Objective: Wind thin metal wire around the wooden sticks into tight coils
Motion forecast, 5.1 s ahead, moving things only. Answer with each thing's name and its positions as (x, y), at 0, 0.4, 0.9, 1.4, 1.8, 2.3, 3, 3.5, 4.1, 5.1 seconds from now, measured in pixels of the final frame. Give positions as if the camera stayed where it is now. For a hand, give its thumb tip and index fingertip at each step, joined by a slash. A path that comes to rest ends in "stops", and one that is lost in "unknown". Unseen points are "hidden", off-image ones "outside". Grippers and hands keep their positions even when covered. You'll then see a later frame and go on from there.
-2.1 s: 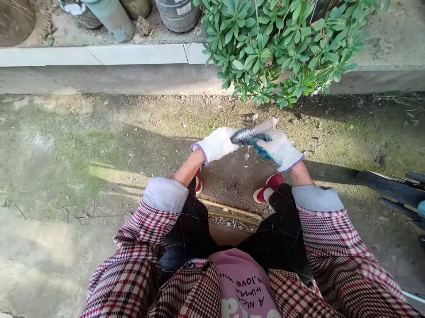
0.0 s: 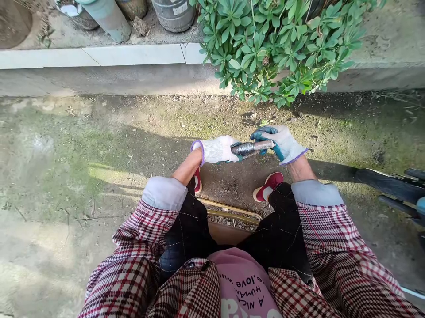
thick wooden stick with wire coil: (238, 149) (235, 133) (225, 138) (233, 149) (233, 151) (223, 126) (236, 138) (228, 146) (228, 127) (231, 131)
thin wooden stick with wire: hidden (243, 158) (245, 161) (245, 160) (245, 162) (247, 159) (252, 160) (246, 160) (247, 153) (239, 167)
left hand: (239, 160)/(238, 159) (241, 141)/(240, 138) (226, 140)/(232, 134) (233, 154)/(238, 151) (237, 156)/(239, 151) (232, 131)/(231, 130) (241, 146)/(241, 146) (226, 146)/(229, 147) (237, 135)/(238, 132) (238, 141)/(241, 139)
right hand: (253, 135)/(254, 137) (245, 138)/(248, 141) (246, 148)/(245, 154) (254, 142)/(254, 145) (252, 140)/(254, 144) (242, 142)/(243, 144) (248, 135)/(252, 140) (246, 150)/(247, 155) (246, 141)/(245, 145) (246, 140)/(246, 143)

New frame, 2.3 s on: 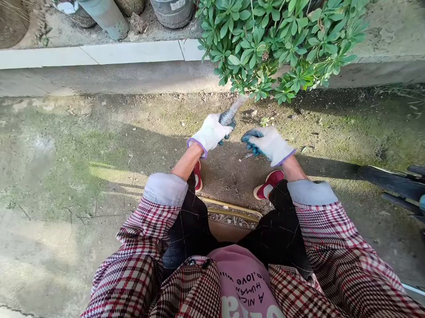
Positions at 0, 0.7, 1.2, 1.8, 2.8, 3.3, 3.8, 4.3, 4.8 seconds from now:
thick wooden stick with wire coil: (223, 124) (236, 136) (229, 144) (228, 124) (231, 128) (227, 147) (227, 147) (228, 147) (229, 125)
thin wooden stick with wire: (248, 156) (253, 158) (247, 157) (248, 150) (239, 165) (243, 165) stops
left hand: (232, 129)/(231, 128) (241, 143)/(241, 143) (226, 144)/(229, 145) (237, 132)/(238, 130) (238, 138)/(241, 137) (226, 148)/(226, 149) unknown
right hand: (242, 140)/(243, 142) (249, 133)/(252, 137) (247, 147)/(247, 153) (246, 138)/(245, 143) (247, 138)/(246, 141) (248, 148)/(249, 153) (247, 134)/(248, 136) (250, 143)/(250, 148) (245, 139)/(243, 142)

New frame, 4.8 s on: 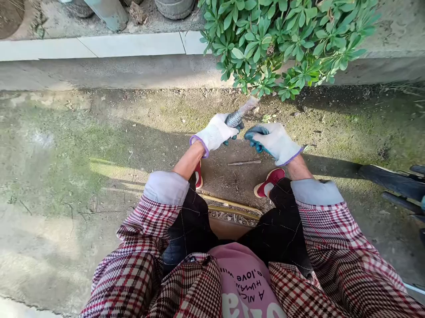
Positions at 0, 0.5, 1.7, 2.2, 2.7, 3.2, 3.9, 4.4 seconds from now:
thick wooden stick with wire coil: (230, 122) (233, 148) (232, 124) (212, 103) (198, 99) (215, 107) (233, 143) (233, 150)
thin wooden stick with wire: (245, 163) (245, 165) (243, 169) (244, 169) (239, 171) (245, 167) (243, 170) hidden
left hand: (238, 131)/(240, 129) (235, 149)/(237, 150) (237, 133)/(244, 126) (231, 107)/(235, 105) (211, 97)/(221, 94) (236, 108)/(236, 113) (247, 158)/(248, 155) (252, 168)/(250, 166)
right hand: (247, 137)/(245, 139) (258, 134)/(259, 139) (245, 134)/(250, 137) (242, 145)/(243, 146) (247, 149)/(247, 143) (257, 150)/(255, 148) (268, 161)/(262, 163) (270, 163)/(267, 161)

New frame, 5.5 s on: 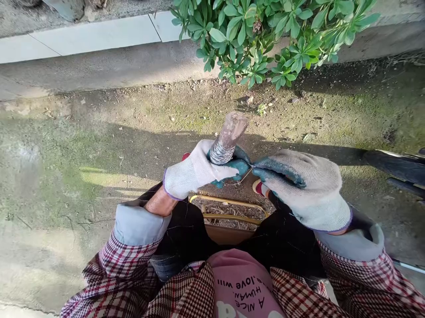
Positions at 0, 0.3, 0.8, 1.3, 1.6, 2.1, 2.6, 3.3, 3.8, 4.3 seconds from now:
thick wooden stick with wire coil: (220, 155) (224, 156) (222, 160) (224, 160) (225, 160) (223, 156) (224, 156) (223, 156) (222, 154) (233, 170)
left hand: (241, 174)/(241, 169) (244, 173)/(240, 171) (236, 172)/(221, 172) unknown
right hand: (259, 174)/(253, 170) (257, 171)/(252, 165) (255, 174)/(247, 165) (253, 169)/(247, 166) (251, 172)/(244, 167) (254, 168)/(249, 167) (254, 175)/(239, 168) (253, 176)/(250, 171) (253, 175)/(254, 173) (252, 169)/(257, 174)

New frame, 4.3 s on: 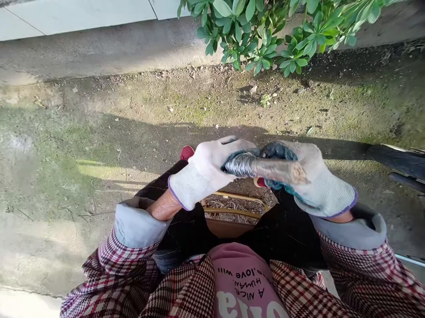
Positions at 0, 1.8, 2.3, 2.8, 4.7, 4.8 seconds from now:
thick wooden stick with wire coil: (236, 165) (231, 168) (228, 160) (223, 151) (223, 155) (222, 150)
left hand: (246, 168)/(255, 157) (241, 175)/(244, 162) unknown

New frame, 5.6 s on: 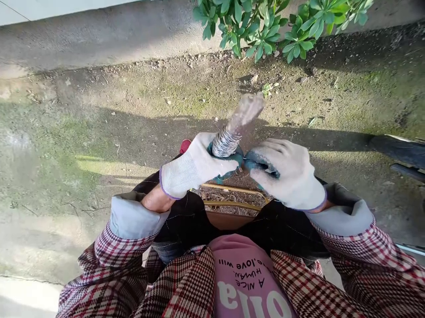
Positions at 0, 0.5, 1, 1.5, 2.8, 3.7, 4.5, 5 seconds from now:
thick wooden stick with wire coil: (223, 148) (235, 171) (172, 105) (196, 123) (235, 169) (225, 179) (233, 183) (221, 164)
left hand: (239, 163)/(229, 160) (232, 171)/(241, 158) (204, 106)/(202, 111) (213, 118)/(213, 119) (236, 178)/(236, 173) (224, 185)/(225, 180) (230, 187)/(230, 187) (225, 171)/(225, 168)
right hand: (249, 165)/(248, 169) (246, 157)/(259, 166) (244, 155)/(248, 155) (242, 155)/(233, 136) unknown

